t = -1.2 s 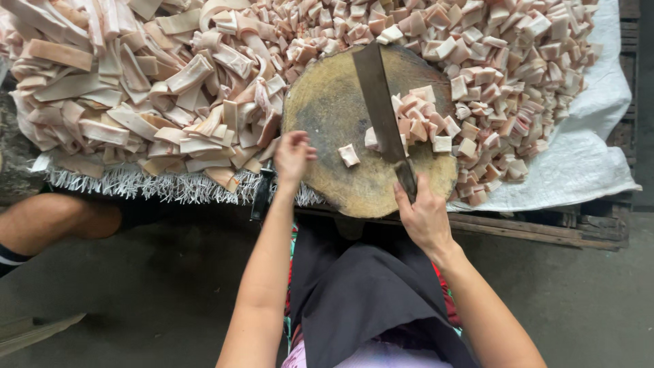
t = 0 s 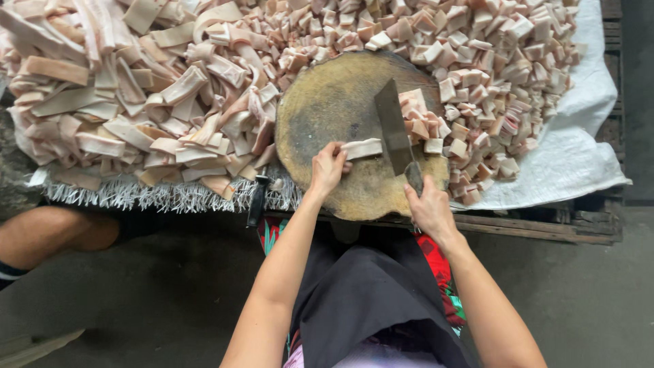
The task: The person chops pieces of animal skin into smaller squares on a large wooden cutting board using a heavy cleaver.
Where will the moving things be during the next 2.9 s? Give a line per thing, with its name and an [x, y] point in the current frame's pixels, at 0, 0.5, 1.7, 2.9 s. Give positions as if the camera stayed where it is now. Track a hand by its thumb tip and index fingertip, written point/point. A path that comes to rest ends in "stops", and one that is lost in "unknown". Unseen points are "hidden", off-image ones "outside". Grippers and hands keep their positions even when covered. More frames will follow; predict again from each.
heavy cleaver: [396, 135] [367, 134] [363, 102] [390, 139]
pale strip of animal skin: [361, 149] [355, 153] [349, 155] hidden
left hand: [345, 149]/[345, 142] [341, 157]/[338, 154] [337, 157]/[334, 156] [264, 137]/[268, 131]
right hand: [406, 185]/[418, 189] [381, 183]/[397, 178] [378, 178]/[389, 179] [405, 186]/[420, 188]

